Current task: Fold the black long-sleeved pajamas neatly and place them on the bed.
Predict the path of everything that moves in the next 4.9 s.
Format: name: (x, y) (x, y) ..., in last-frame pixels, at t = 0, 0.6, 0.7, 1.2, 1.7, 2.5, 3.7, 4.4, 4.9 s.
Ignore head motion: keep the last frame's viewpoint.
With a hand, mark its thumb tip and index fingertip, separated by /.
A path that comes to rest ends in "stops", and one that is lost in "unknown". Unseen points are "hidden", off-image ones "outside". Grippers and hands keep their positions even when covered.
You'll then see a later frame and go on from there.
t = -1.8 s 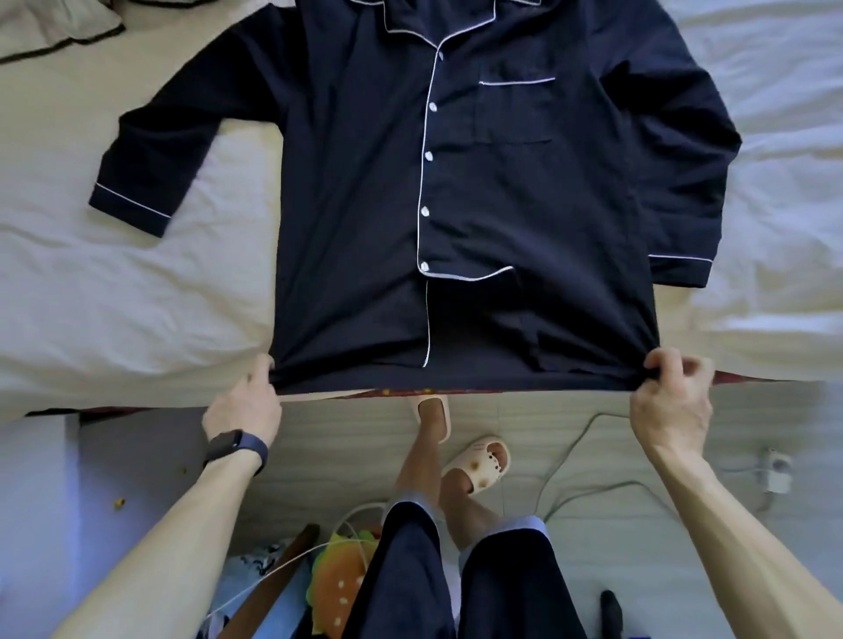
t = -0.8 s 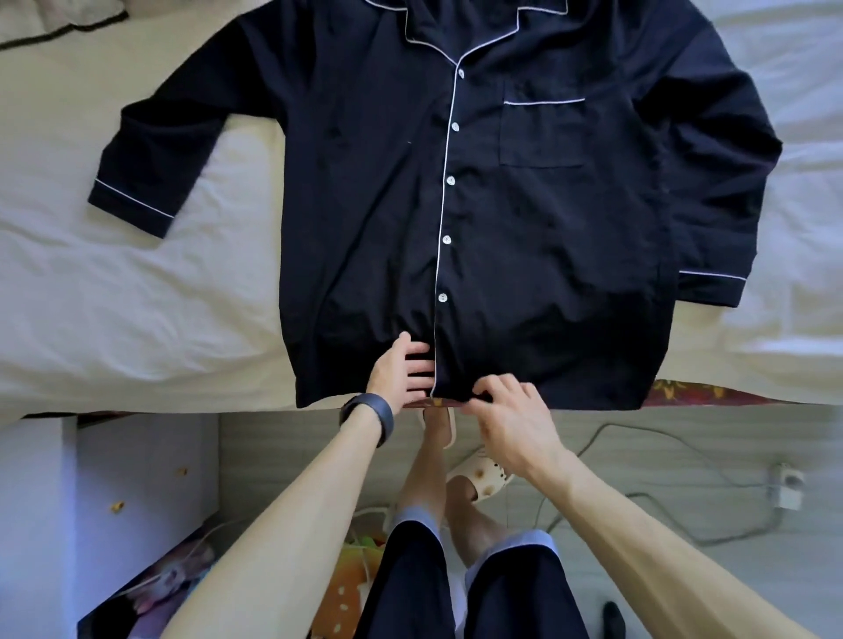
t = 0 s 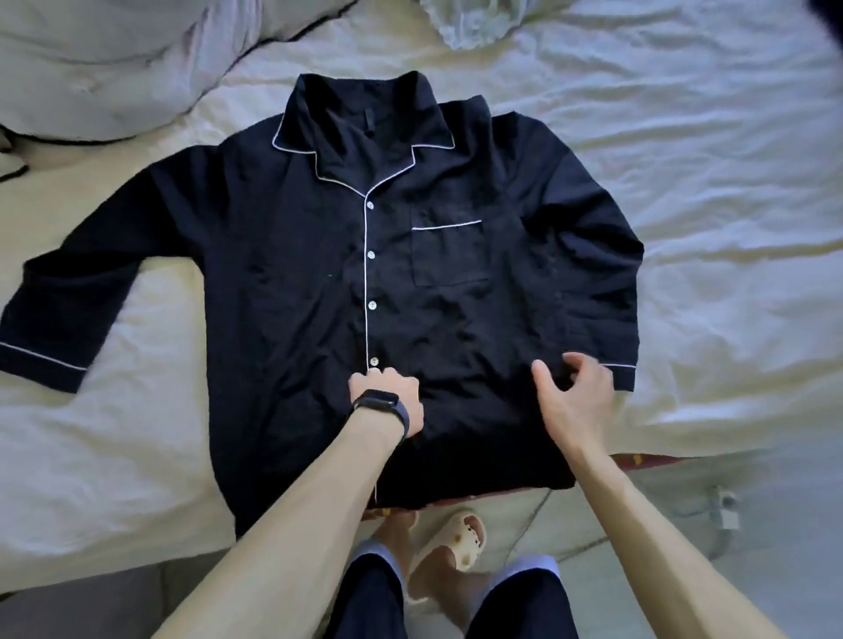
black long-sleeved pajama shirt: (382, 303) (442, 260) (491, 234) (487, 232) (522, 218) (609, 230) (428, 267) (367, 275) (253, 254)
left hand: (418, 397)/(410, 381) (531, 286)/(514, 260) (532, 278)/(514, 261) (570, 187)/(564, 184) (587, 103)/(581, 105) (750, 126)/(730, 117) (435, 290)/(417, 262) (85, 316)/(33, 302) outside
right hand: (536, 362)/(561, 356) (792, 176)/(787, 168) outside (811, 211)/(817, 200) (805, 177)/(809, 183) (826, 170)/(818, 190) (484, 326)/(472, 297) (255, 309)/(253, 271) (228, 305)/(232, 266)

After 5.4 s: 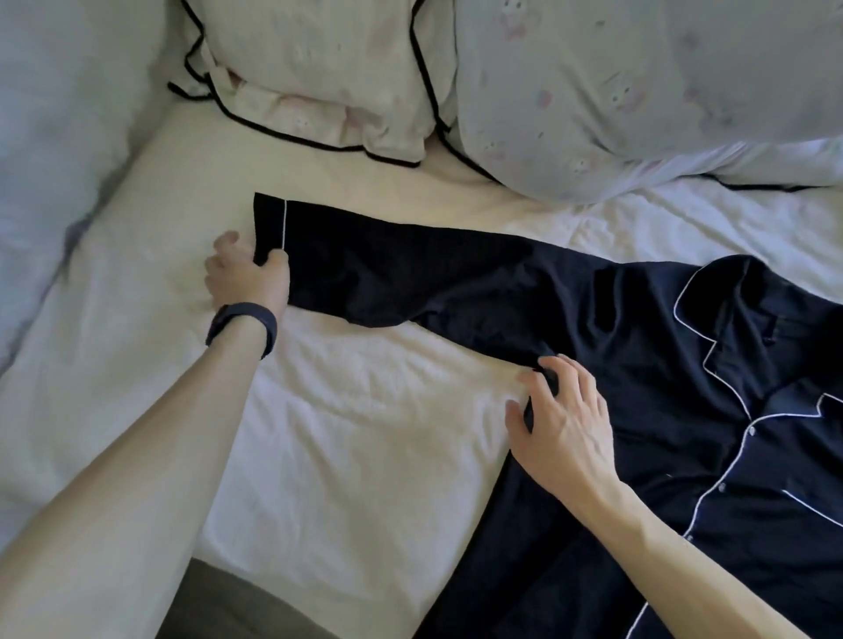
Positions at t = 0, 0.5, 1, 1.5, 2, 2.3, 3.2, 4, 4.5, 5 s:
black long-sleeved pajama shirt: (692, 507) (678, 487) (677, 509) (677, 509) (693, 508) (706, 536) (730, 585) (726, 595) (714, 591) (719, 602)
left hand: (274, 251)/(236, 234) (269, 159)/(240, 135) (572, 467)/(585, 422) (546, 571)/(539, 502) outside/(419, 610) outside outside outside outside outside
right hand: (517, 408)/(530, 383) (467, 345)/(481, 308) (624, 519)/(660, 487) outside/(702, 638) outside outside outside outside outside outside

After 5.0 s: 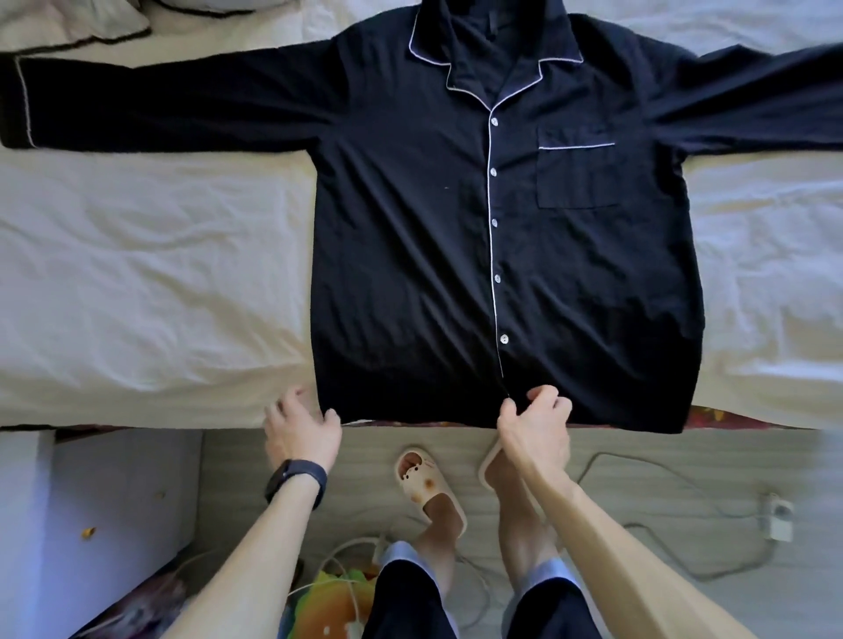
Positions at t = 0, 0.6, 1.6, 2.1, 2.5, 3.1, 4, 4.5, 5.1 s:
black long-sleeved pajama shirt: (501, 217) (503, 217) (637, 131) (740, 53) (599, 147) (492, 217) (512, 194) (519, 189) (514, 199)
left hand: (330, 414)/(308, 397) (435, 325)/(424, 289) (823, 133)/(822, 109) outside (689, 78)/(679, 80) (385, 340)/(346, 339) (582, 59)/(552, 59) (620, 48)/(615, 36) (631, 49)/(606, 44)
right hand: (514, 401)/(528, 398) (502, 323)/(505, 282) outside outside (736, 153)/(738, 138) (580, 301)/(593, 263) (634, 148)/(617, 170) (672, 144)/(652, 166) (655, 137)/(648, 159)

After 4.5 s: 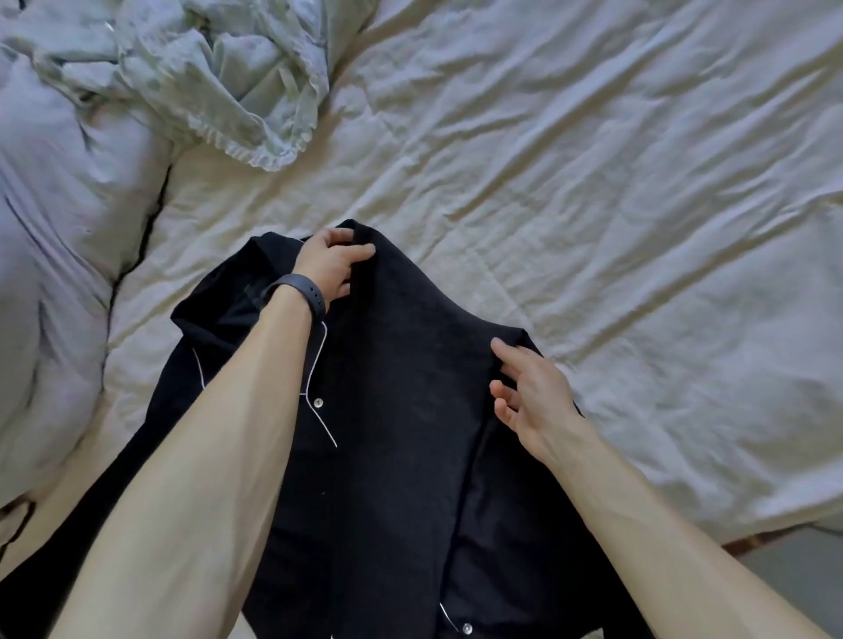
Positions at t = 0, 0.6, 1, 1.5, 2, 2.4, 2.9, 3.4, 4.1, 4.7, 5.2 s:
black long-sleeved pajama shirt: (382, 468) (385, 476) (378, 481) (378, 481) (378, 481) (378, 481) (378, 481) (378, 481) (299, 526) (429, 415) (425, 391)
left hand: (374, 250)/(361, 241) (384, 244)/(362, 241) (418, 418)/(377, 383) (435, 502)/(394, 463) (418, 627)/(368, 586) outside/(373, 615) outside/(373, 614) outside outside outside (362, 581)/(343, 534)
right hand: (490, 339)/(492, 345) (465, 354)/(478, 364) (454, 404)/(486, 417) (384, 363)/(375, 302) (415, 516)/(399, 453) (483, 581)/(482, 521) (425, 624)/(399, 567) outside (135, 602)/(134, 555) (241, 615)/(229, 576) (590, 563)/(618, 548)

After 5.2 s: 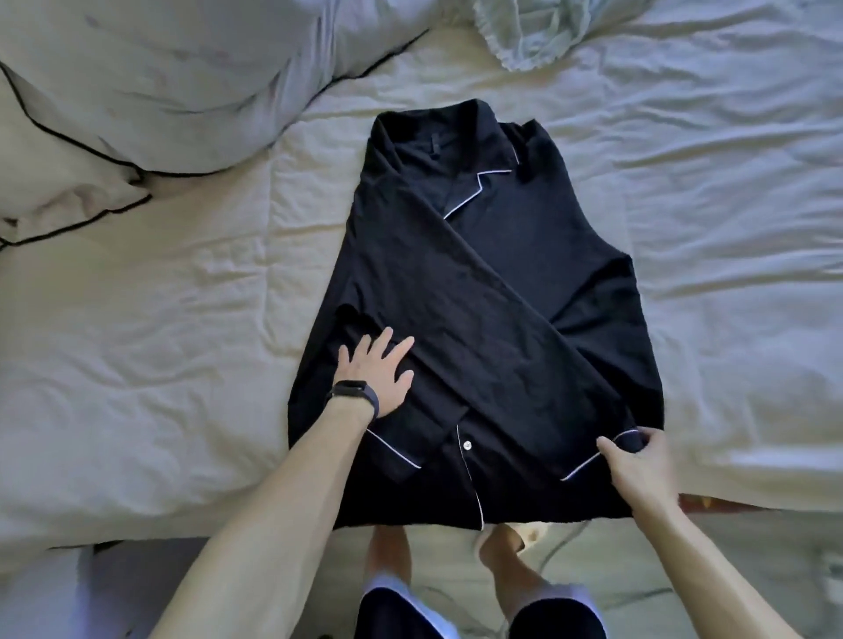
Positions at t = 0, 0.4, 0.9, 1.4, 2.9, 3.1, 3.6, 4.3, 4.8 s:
black long-sleeved pajama shirt: (468, 323) (471, 325) (486, 324) (486, 318) (458, 310) (459, 309) (455, 306) (464, 320) (462, 310)
left hand: (409, 369)/(408, 334) (354, 349)/(364, 303) (315, 296)/(324, 280) (328, 300)/(327, 278) (286, 270)/(292, 283) (301, 272)/(301, 281) (313, 238)/(306, 250) (313, 275)/(304, 269) (316, 274)/(308, 277)
right hand: (595, 437)/(621, 437) (586, 405)/(611, 386) (370, 207)/(399, 179) (352, 174)/(368, 175) (325, 171)/(336, 169) (316, 177)/(328, 182) (435, 268)/(452, 263) (535, 348)/(545, 352) (448, 287)/(467, 269)

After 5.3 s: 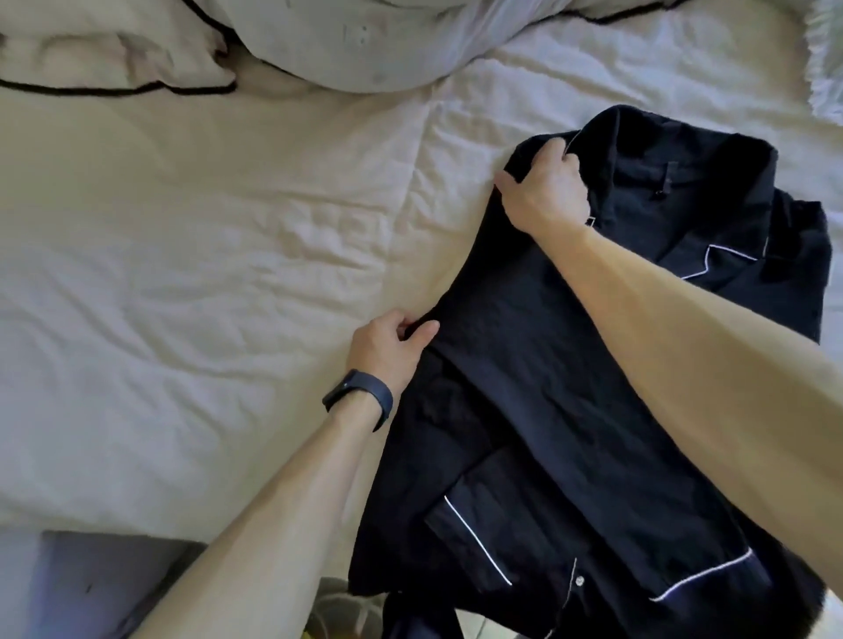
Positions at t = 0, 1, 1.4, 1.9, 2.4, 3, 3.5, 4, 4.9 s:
black long-sleeved pajama shirt: (599, 389) (598, 393) (598, 393) (603, 409) (613, 458) (634, 472) (599, 367) (595, 362) (606, 319)
left hand: (430, 317)/(421, 322) (516, 333)/(529, 282) (531, 519)/(554, 465) (398, 577)/(342, 559) outside (435, 624)/(439, 633) (466, 420)/(446, 379) (520, 433)/(526, 424) (544, 211)/(552, 200)
right hand: (503, 171)/(543, 160) (580, 422)/(620, 377) (662, 555)/(708, 515) outside outside outside (781, 510)/(812, 468) (704, 494)/(716, 476) (774, 234)/(761, 222)

